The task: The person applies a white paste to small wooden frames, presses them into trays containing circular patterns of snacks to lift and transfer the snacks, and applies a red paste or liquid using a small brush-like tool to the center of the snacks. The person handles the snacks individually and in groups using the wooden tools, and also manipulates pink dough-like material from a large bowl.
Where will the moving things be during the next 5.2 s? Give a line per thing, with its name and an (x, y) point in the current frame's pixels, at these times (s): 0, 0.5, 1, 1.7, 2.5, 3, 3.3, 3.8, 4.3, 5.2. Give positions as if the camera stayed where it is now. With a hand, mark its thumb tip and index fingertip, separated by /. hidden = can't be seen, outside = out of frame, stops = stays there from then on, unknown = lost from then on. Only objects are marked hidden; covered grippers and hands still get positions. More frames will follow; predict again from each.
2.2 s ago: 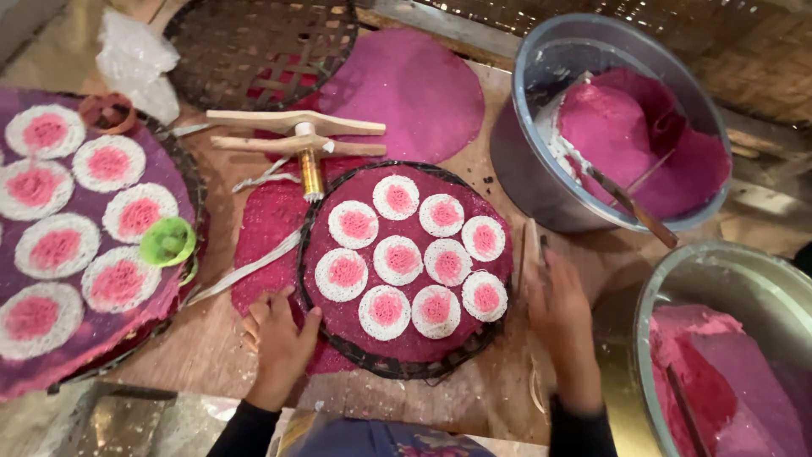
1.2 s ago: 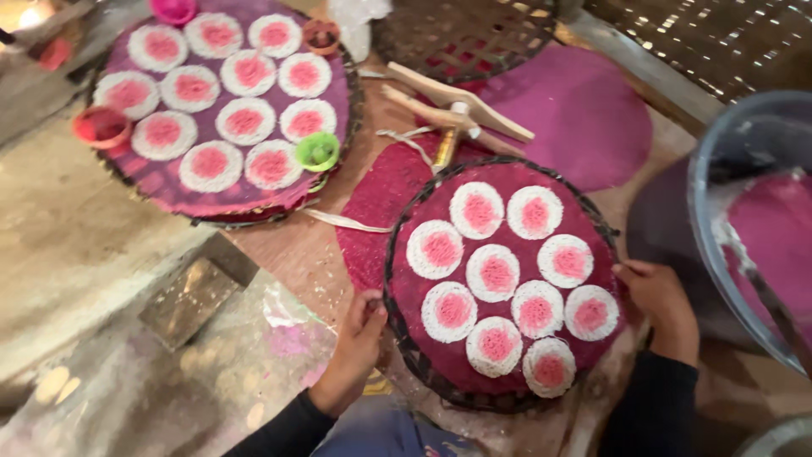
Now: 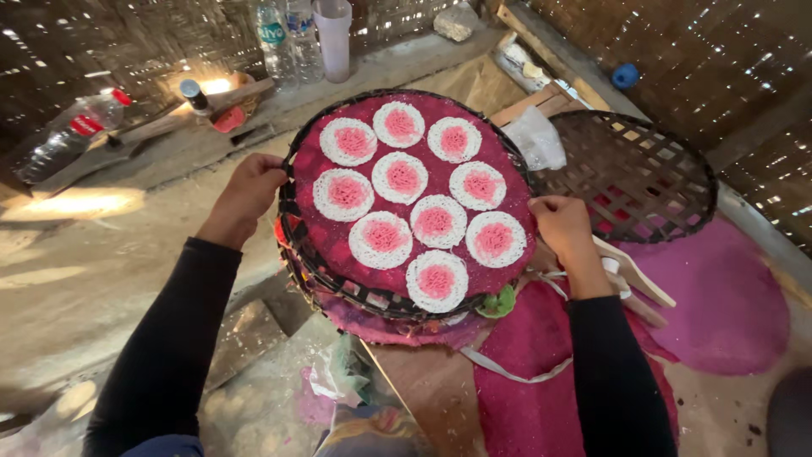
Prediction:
woven tray with pink mat and ten round snacks: (409, 203) (406, 204) (443, 245) (437, 214) stops
empty dark woven bamboo tray: (622, 175) (622, 175) (622, 175) (622, 175) (622, 175) (622, 163) (647, 198) (675, 216) stops
small brown cup with dark center: hidden hidden hidden hidden hidden hidden hidden (782, 392) (567, 402) (367, 304)
right hand: (532, 201)/(533, 203) (537, 212)/(542, 210) (568, 270)/(573, 266) outside (696, 256)/(730, 241) (649, 208)/(666, 189) (681, 261)/(694, 244) (755, 400)/(771, 371) (556, 440)/(577, 366) (355, 270)/(335, 261)

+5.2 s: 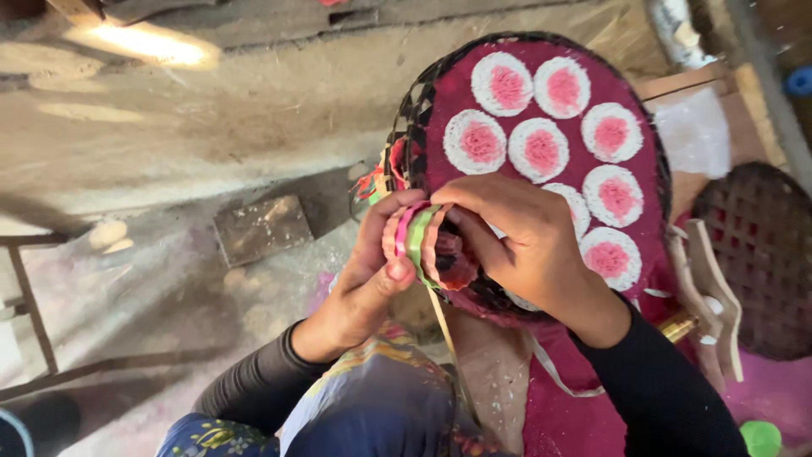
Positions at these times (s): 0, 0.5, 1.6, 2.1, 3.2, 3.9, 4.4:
empty dark woven bamboo tray: (759, 260) (759, 260) (759, 260) (759, 260) (769, 265) outside outside
round crimson mesh mat: (577, 400) (577, 400) (577, 400) (577, 400) (577, 400) (577, 400) (593, 418)
small brown cup with dark center: (448, 250) (471, 192) (523, 44) (523, 44) (523, 44) (523, 44) hidden
small green cup with dark center: (420, 241) (449, 198) (435, 176) stops
small bright pink cup: (405, 236) (368, 205) (478, 253) (652, 148) (562, 285) stops
small reddish-brown cup: (392, 236) (333, 204) (441, 242) (626, 164) (626, 143) stops
left hand: (398, 265)/(418, 194) (341, 224)/(355, 169) (469, 251)/(472, 190) (461, 282)/(463, 287) (446, 316)/(463, 295) outside outside
right hand: (461, 210)/(447, 192) (485, 170)/(477, 154) (510, 227)/(494, 202) (685, 141)/(683, 134) (806, 339)/(796, 345) outside outside

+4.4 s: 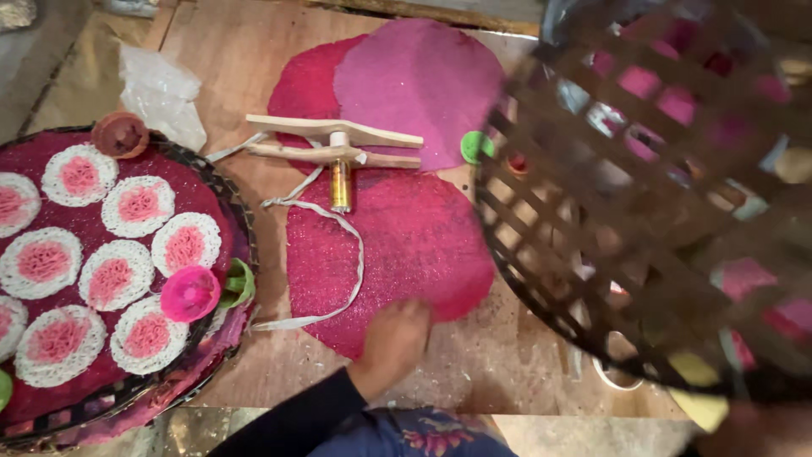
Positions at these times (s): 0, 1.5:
empty dark woven bamboo tray: (660, 203) (502, 219)
round crimson mesh mat: (387, 260) (408, 279)
left hand: (423, 325)/(424, 305) (346, 292)/(357, 264)
right hand: outside/(804, 300) (526, 314)/(520, 286)

